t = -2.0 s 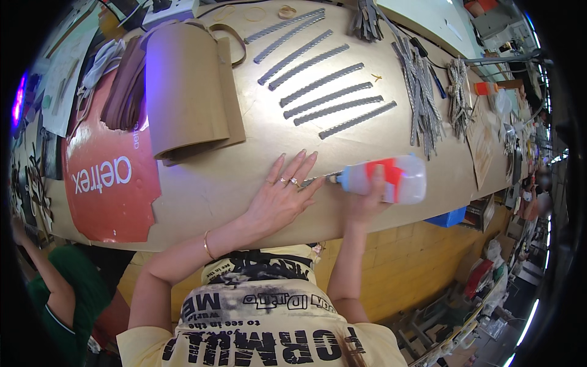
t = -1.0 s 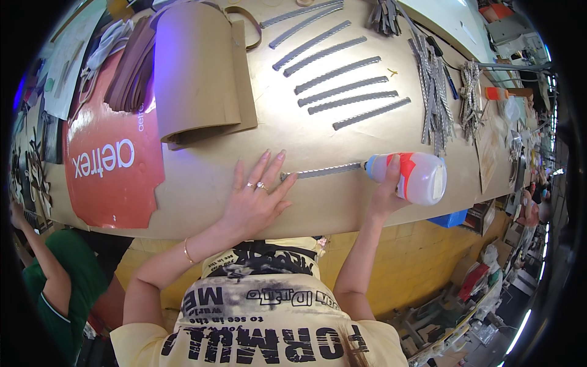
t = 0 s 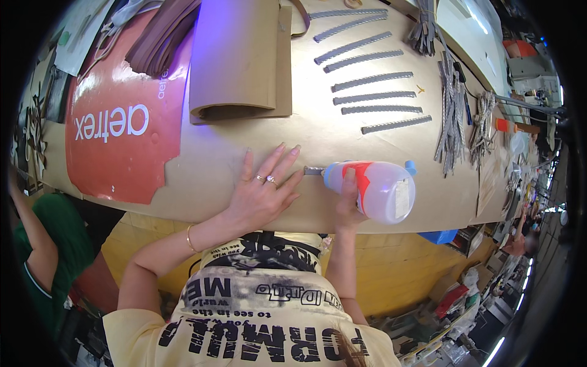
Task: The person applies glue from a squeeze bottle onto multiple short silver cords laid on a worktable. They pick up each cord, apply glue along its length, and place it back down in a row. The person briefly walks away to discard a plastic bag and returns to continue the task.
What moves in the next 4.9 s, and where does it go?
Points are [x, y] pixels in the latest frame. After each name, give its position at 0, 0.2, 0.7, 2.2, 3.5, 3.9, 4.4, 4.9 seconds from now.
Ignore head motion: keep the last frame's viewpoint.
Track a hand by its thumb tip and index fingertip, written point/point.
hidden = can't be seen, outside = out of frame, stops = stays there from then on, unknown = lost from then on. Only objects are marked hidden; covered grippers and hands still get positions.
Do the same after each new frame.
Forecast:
glue squeeze bottle with red label: [372, 189] [359, 189] [391, 191] [288, 233] [279, 224] [279, 220] [288, 227] [287, 220]
short silver cord: [316, 171] [308, 170] [324, 171] [355, 170] [353, 183] stops
left hand: [291, 195]/[299, 174] [294, 194]/[297, 174] [295, 193]/[298, 169] [294, 169]/[303, 162] [291, 173]/[303, 167] [290, 170]/[300, 167] stops
right hand: [345, 170]/[354, 164] [327, 171]/[338, 163] [377, 171]/[406, 172] [302, 246]/[310, 208] [300, 237]/[304, 208] [297, 239]/[305, 208] [295, 246]/[312, 217] [297, 241]/[309, 208]

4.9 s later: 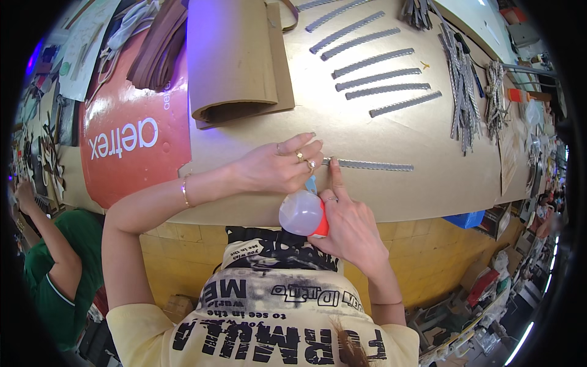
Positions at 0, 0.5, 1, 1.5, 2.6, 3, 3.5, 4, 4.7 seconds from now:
glue squeeze bottle with red label: [305, 215] [302, 215] [302, 211] [434, 231] [452, 214] [450, 214] [454, 219] [465, 174] [458, 147]
short silver cord: [369, 165] [368, 166] [368, 166] [367, 166] [419, 120] stops
short silver cord: hidden hidden hidden hidden hidden hidden [394, 163] [397, 148] [401, 150]
left hand: [299, 166]/[310, 158] [297, 169]/[315, 159] [298, 168]/[314, 157] [322, 168]/[324, 153] [455, 95]/[467, 95] [474, 105]/[477, 104] [362, 186]/[375, 187] [379, 194]/[391, 163] [377, 194]/[393, 163]
right hand: [316, 235]/[326, 200] [313, 235]/[325, 202] [315, 231]/[326, 201] [408, 245]/[422, 207] [456, 228]/[453, 203] [454, 228]/[450, 202] [457, 231]/[456, 204] [458, 158]/[470, 157] [443, 131]/[454, 130]

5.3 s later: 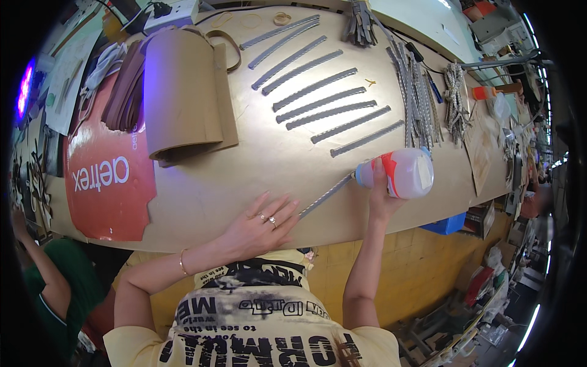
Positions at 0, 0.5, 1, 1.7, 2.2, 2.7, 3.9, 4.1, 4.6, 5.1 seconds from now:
glue squeeze bottle with red label: [398, 173] [380, 190] [359, 210] [372, 217] [420, 193] [419, 201] [420, 214] [420, 215] stops
short silver cord: [326, 195] [330, 193] [334, 189] [332, 193] [331, 198] [332, 197] [269, 13] [265, 18] [257, 18] [257, 18]
left hand: [289, 241]/[293, 215] [283, 242]/[292, 218] [280, 242]/[288, 223] [286, 245]/[284, 225] [284, 216]/[282, 208] [283, 214]/[282, 205] [228, 27]/[225, 21] [221, 33]/[220, 23] [380, 80]/[388, 81] [398, 113]/[394, 110]
right hand: [374, 161]/[395, 154] [351, 178]/[369, 168] [322, 202]/[336, 192] [370, 216]/[369, 198] [418, 178]/[427, 178] [418, 189]/[427, 188] [429, 215]/[425, 204] [429, 215]/[423, 205] [428, 221]/[425, 208] [426, 221]/[423, 205]

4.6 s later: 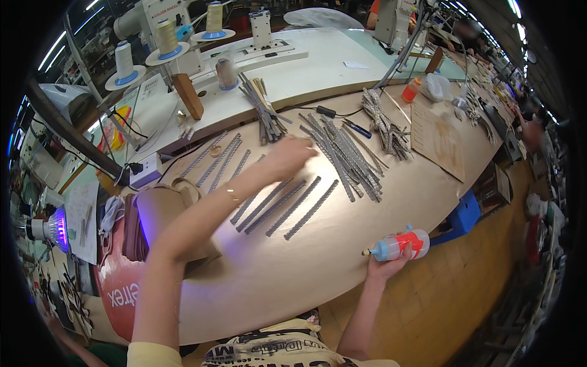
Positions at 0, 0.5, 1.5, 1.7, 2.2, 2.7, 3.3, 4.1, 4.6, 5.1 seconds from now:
glue squeeze bottle with red label: [402, 246] [400, 247] [400, 239] [388, 225] [362, 206] [358, 216] [344, 240] [318, 278] [353, 262] [363, 235]
short silver cord: hidden hidden [313, 240] [311, 247] [318, 250] [316, 254] [304, 269] [311, 259] stops
left hand: [303, 158]/[311, 154] [338, 172]/[334, 172] [308, 263]/[303, 252] [304, 282]/[300, 261] [306, 288]/[303, 263] [305, 291]/[302, 266] [286, 314]/[281, 293] [285, 313]/[281, 294] [285, 311]/[278, 298] [282, 296]/[276, 289]
right hand: [411, 243]/[404, 233] [409, 244]/[402, 232] [400, 233]/[401, 225] [376, 219]/[391, 209] [341, 202]/[355, 196] [336, 213]/[352, 202] [320, 239]/[334, 226] [291, 279]/[296, 271] [356, 257]/[350, 247] [345, 227]/[362, 218]

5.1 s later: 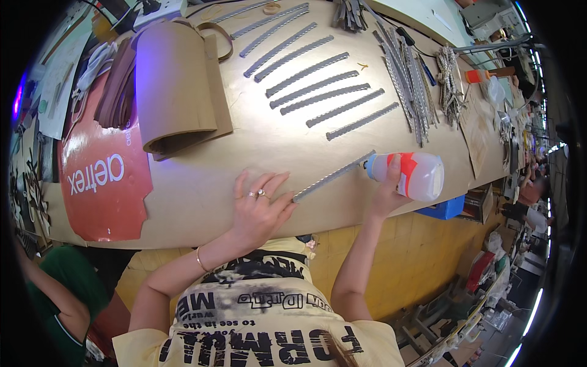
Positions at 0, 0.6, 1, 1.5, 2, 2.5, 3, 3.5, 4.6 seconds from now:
glue squeeze bottle with red label: [408, 174] [368, 185] [356, 196] [416, 213] [409, 209] [407, 209] [408, 210] [415, 210] [409, 215]
short silver cord: [335, 174] [329, 177] [337, 172] [363, 153] [379, 145] stops
short silver cord: hidden hidden hidden hidden hidden hidden [434, 119] [320, 188] [457, 131]
left hand: [292, 206]/[289, 196] [290, 206]/[289, 197] [291, 206]/[290, 194] [323, 183]/[320, 172] [346, 161]/[346, 143] [380, 79]/[382, 80] [402, 109]/[408, 109] [292, 197]/[296, 188] [439, 135]/[450, 136]
right hand: [397, 157]/[411, 156] [342, 172]/[354, 167] [351, 189]/[358, 177] [427, 212]/[422, 201] [416, 209]/[412, 196] [414, 208]/[409, 194] [415, 211]/[412, 196] [428, 213]/[421, 197] [420, 221]/[412, 201]

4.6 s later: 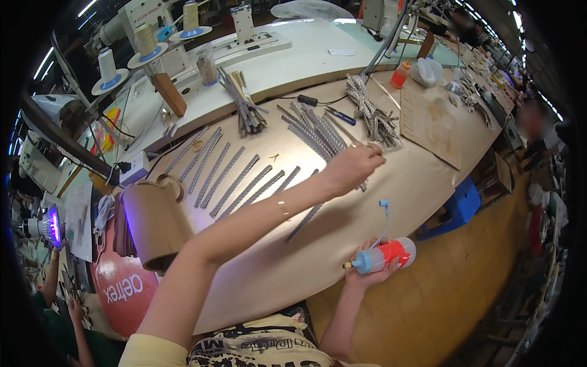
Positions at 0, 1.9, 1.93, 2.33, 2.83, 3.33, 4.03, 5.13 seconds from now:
glue squeeze bottle with red label: [385, 256] [399, 266] [399, 266] [398, 260] [380, 252] [371, 252] [333, 266] [295, 268]
short silver cord: [384, 152] [389, 173] stops
short silver cord: hidden [292, 271] [293, 269] [310, 261] [304, 266] [301, 268] [282, 273] [262, 276]
left hand: [369, 169]/[380, 162] [255, 303]/[261, 294] [255, 302]/[261, 293] [287, 290]/[295, 269] [285, 289]/[295, 270] [295, 294]/[297, 272] [262, 302]/[256, 281] [266, 300]/[261, 280]
right hand: [399, 256]/[384, 242] [408, 267]/[402, 251] [405, 268]/[402, 251] [399, 258]/[400, 245] [364, 242]/[379, 237] [353, 242]/[370, 236] [311, 258]/[323, 252] [280, 260]/[290, 251]

